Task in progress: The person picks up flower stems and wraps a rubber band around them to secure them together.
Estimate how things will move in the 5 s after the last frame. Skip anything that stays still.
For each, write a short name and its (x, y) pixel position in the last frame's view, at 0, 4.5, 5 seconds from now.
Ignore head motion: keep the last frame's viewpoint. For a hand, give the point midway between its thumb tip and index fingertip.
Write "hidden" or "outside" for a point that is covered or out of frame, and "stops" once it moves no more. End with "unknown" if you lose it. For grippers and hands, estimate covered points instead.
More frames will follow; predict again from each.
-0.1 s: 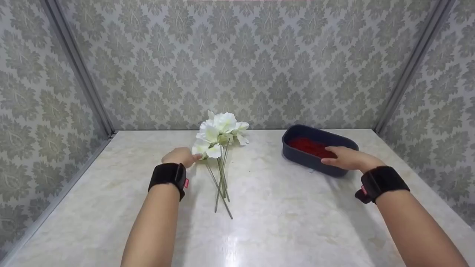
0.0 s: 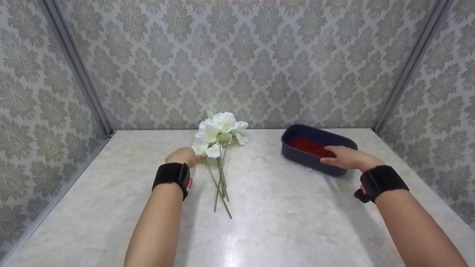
bunch of white flowers: (220, 148) (234, 102) (237, 103)
left hand: (195, 159) (245, 134) (249, 136)
right hand: (319, 153) (245, 156) (250, 155)

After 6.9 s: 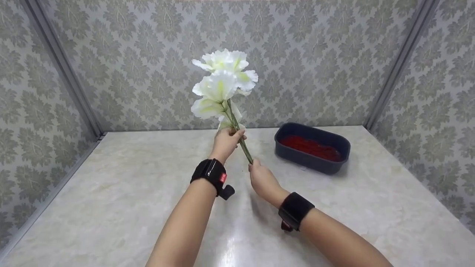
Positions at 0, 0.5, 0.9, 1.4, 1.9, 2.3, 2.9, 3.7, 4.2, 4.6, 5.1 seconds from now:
bunch of white flowers: (228, 107) (227, 109) (226, 109) (221, 107) (213, 107) stops
left hand: (240, 132) (239, 134) (239, 133) (234, 131) (226, 130) (225, 132) stops
right hand: (246, 167) (247, 168) (246, 169) (245, 162) (287, 131) (313, 135) (313, 147) (321, 154) (321, 158) (322, 156) (329, 145)

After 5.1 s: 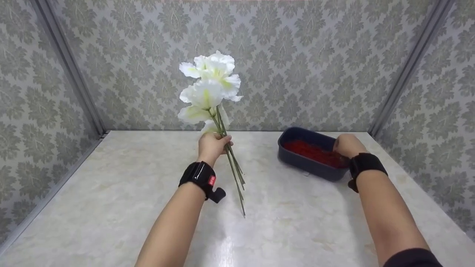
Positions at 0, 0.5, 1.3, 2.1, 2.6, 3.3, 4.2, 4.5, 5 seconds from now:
bunch of white flowers: (216, 112) (216, 112) (218, 111) (218, 112) (221, 114) (227, 117) (236, 123) (237, 124) (226, 124)
red rubber band: hidden (331, 132) (273, 150) (251, 175) (249, 173) (251, 162) (252, 150) (255, 145) (259, 146)
left hand: (226, 137) (228, 136) (229, 135) (230, 136) (232, 139) (238, 142) (248, 148) (249, 150) (245, 147)
right hand: (334, 151) (331, 131) (274, 150) (253, 174) (249, 169) (247, 154) (249, 136) (253, 131) (261, 134)

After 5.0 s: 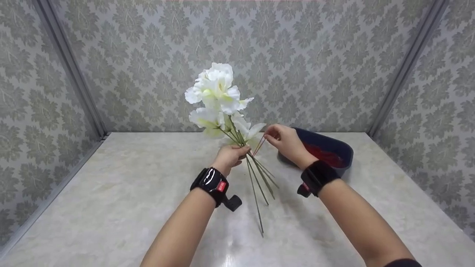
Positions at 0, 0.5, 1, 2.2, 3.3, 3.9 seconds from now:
bunch of white flowers: (227, 125) (221, 125) (225, 128) (212, 108) (228, 111) (226, 119)
red rubber band: (259, 146) (260, 144) (264, 139) (250, 143) (265, 142) (265, 144)
left hand: (246, 147) (244, 144) (248, 135) (243, 130) (245, 141) (246, 138)
right hand: (261, 135) (265, 135) (269, 139) (246, 150) (277, 133) (276, 139)

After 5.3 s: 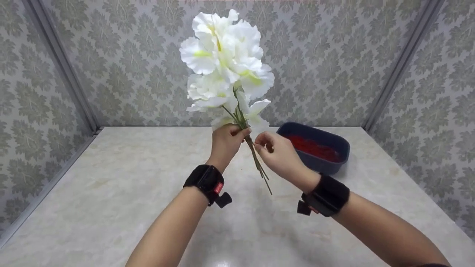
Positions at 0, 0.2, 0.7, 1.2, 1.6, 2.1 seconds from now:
bunch of white flowers: (235, 93) (230, 95) (229, 107) (220, 111) (213, 108) (226, 94)
red rubber band: (252, 142) (257, 141) (264, 144) (259, 142) (255, 140) (249, 145)
right hand: (253, 145) (264, 141) (274, 135) unknown

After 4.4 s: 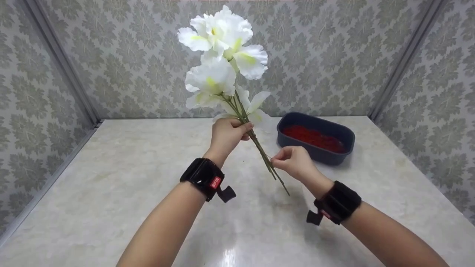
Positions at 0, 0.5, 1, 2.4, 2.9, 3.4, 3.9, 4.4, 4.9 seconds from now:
bunch of white flowers: (229, 90) (225, 89) (222, 93) (221, 91) (243, 99) (247, 103) (244, 103) (242, 107) (235, 114)
red rubber band: (266, 155) (266, 153) (266, 154) (264, 152) (260, 144) (258, 149) (257, 148) (250, 149) (242, 150)
left hand: (249, 126) (248, 123) (245, 123) (245, 125) (253, 134) (253, 137) (254, 135) (248, 137) (241, 139)
right hand: (269, 162) (269, 160) (269, 159) (267, 153) (263, 143) (260, 144) (256, 143) (272, 130) (290, 126)

